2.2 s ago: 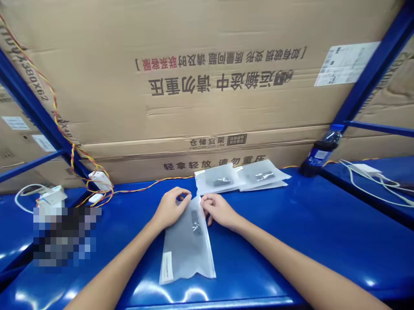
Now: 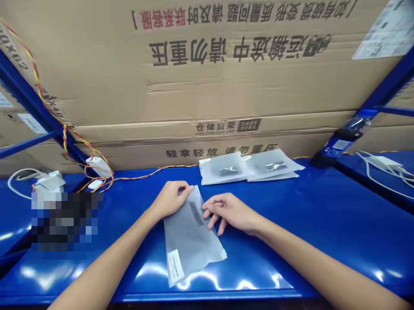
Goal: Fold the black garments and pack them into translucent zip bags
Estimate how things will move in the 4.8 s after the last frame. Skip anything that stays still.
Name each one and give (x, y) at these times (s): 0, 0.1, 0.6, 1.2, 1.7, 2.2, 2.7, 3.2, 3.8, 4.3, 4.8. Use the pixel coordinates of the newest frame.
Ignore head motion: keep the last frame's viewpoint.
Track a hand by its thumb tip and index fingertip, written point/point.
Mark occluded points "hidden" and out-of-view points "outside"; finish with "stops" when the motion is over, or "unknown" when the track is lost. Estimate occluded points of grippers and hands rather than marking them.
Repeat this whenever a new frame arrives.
translucent zip bag: (192, 237) (193, 240) (195, 244) (203, 251) (153, 227) (139, 227) stops
black garment: hidden hidden hidden hidden (223, 222) (224, 234) (256, 227) (240, 223) (241, 225) (247, 254) (243, 249)
left hand: (195, 186)/(187, 199) (196, 187)/(188, 200) (198, 190)/(193, 202) (202, 194)/(199, 206) (164, 184)/(162, 188) (205, 235)/(212, 229) (233, 239)/(238, 233) (193, 234)/(194, 216) (191, 218)/(193, 211) (193, 298)/(206, 300) (221, 233)/(218, 229)
right hand: (202, 208)/(202, 212) (202, 212)/(200, 212) (202, 217)/(203, 213) (200, 237)/(193, 216) (235, 211)/(237, 207) (223, 234)/(220, 230) (306, 230)/(299, 224) (293, 220)/(290, 214) (307, 211)/(301, 205) (349, 289)/(331, 291) (289, 234)/(276, 227)

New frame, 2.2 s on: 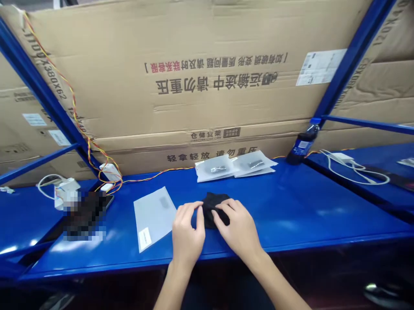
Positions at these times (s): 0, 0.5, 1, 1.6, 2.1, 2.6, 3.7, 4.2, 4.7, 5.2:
black garment: (214, 209) (239, 207) (227, 205) (227, 204) (230, 221) (230, 224) (223, 224) stops
left hand: (200, 208)/(205, 206) (222, 216)/(226, 212) (192, 214)/(193, 202) (190, 200)/(191, 197) (193, 247)/(201, 249) (213, 212)/(211, 212) (209, 187)/(203, 190) stops
right hand: (214, 210)/(212, 210) (272, 204)/(270, 203) (265, 198)/(265, 196) (271, 190)/(271, 188) (296, 236)/(288, 241) (263, 209)/(255, 207) (242, 180)/(244, 181) stops

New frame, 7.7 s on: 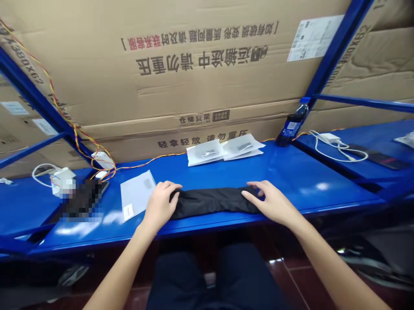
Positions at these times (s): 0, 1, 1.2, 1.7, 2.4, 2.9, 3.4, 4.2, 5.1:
translucent zip bag: (136, 195) (136, 195) (136, 195) (136, 195) (135, 195) (165, 194) (206, 200) (189, 194) (188, 198)
black garment: (212, 201) (202, 200) (206, 200) (217, 197) (204, 198) (213, 219) (237, 219) hidden hidden
left hand: (179, 191)/(183, 188) (212, 231)/(222, 222) (197, 227)/(206, 220) (199, 223)/(206, 216) (158, 184)/(148, 186) (161, 209)/(178, 195) (192, 215)/(213, 190) (193, 213)/(219, 187) (168, 226)/(178, 222)
right hand: (243, 191)/(245, 185) (210, 189)/(213, 182) (223, 186)/(225, 182) (238, 183)/(245, 183) (196, 214)/(197, 189) (224, 221)/(209, 205) (238, 214)/(241, 196) (195, 200)/(183, 192) (184, 224)/(177, 224)

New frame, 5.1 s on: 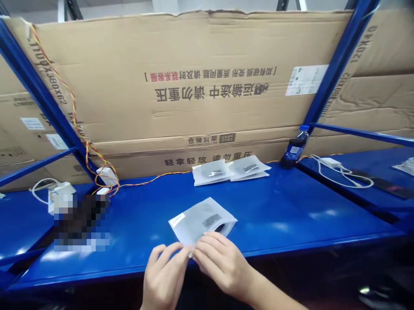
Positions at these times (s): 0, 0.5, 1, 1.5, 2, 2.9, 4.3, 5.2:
translucent zip bag: (202, 224) (191, 228) (170, 181) (173, 182) stops
translucent zip bag: (211, 172) (211, 172) (211, 172) (210, 172) (208, 172) (201, 226) (196, 221) (198, 223)
left hand: (180, 257)/(192, 253) (160, 257)/(172, 252) (156, 238)/(158, 229) unknown
right hand: (199, 256)/(191, 255) (223, 230)/(212, 223) (174, 182)/(168, 176) (202, 172)/(205, 188) (223, 165)/(224, 170) (197, 186)/(206, 194) (194, 203)/(200, 200) (227, 211)/(227, 200)

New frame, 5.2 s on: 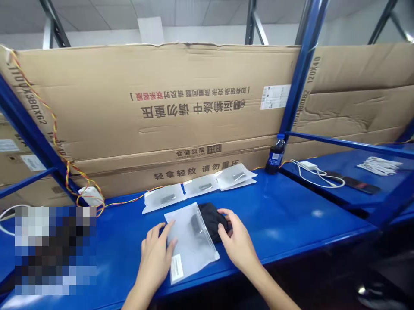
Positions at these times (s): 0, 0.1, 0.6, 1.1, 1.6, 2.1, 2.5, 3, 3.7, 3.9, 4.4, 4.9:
translucent zip bag: (190, 241) (176, 243) (143, 238) stops
black garment: (213, 221) (213, 226) (207, 222) (224, 226) (213, 226) (222, 230) (224, 222) (233, 246) (225, 245) (224, 244) (224, 241) (228, 243)
left hand: (167, 237)/(171, 222) (153, 238)/(160, 226) (182, 236)/(187, 224) (209, 237)/(207, 223) (193, 241)/(189, 228) (192, 234)/(193, 228) (196, 223)/(198, 229) (209, 236)/(211, 234) (199, 197)/(197, 205) (201, 206)/(197, 207) (202, 201)/(198, 203) (203, 222)/(207, 225)
right hand: (219, 225)/(218, 212) (226, 225)/(223, 216) (202, 234)/(198, 220) (252, 220)/(251, 209) (236, 216)/(232, 215) (254, 210)/(258, 203) (259, 204)/(260, 206) (263, 223)/(256, 217) (232, 190)/(233, 192) (233, 198)/(234, 197) (235, 193)/(234, 193) (254, 207)/(251, 209)

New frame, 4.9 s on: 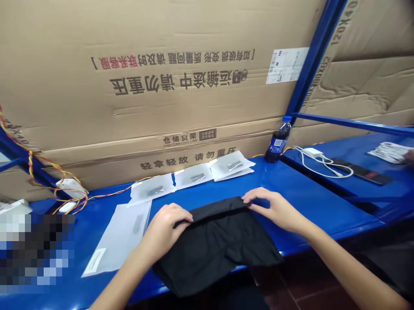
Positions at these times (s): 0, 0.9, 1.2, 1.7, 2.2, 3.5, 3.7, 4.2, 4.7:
black garment: (215, 244) (215, 233) (213, 223) (213, 221) (205, 223) (211, 235) (214, 233) (188, 241) (195, 253)
left hand: (188, 221)/(192, 224) (168, 235)/(171, 240) (175, 211)/(175, 221) (180, 216)/(191, 205) (194, 239)/(189, 213) (203, 278)/(199, 243) (199, 273)/(200, 246) (158, 249)/(163, 232) unknown
right hand: (247, 203)/(244, 204) (266, 222)/(257, 225) (251, 206)/(250, 212) (237, 201)/(231, 194) (237, 206)/(236, 204) (234, 220)/(245, 223) (234, 210)/(237, 203) (190, 254)/(180, 238) (195, 287)/(183, 245)

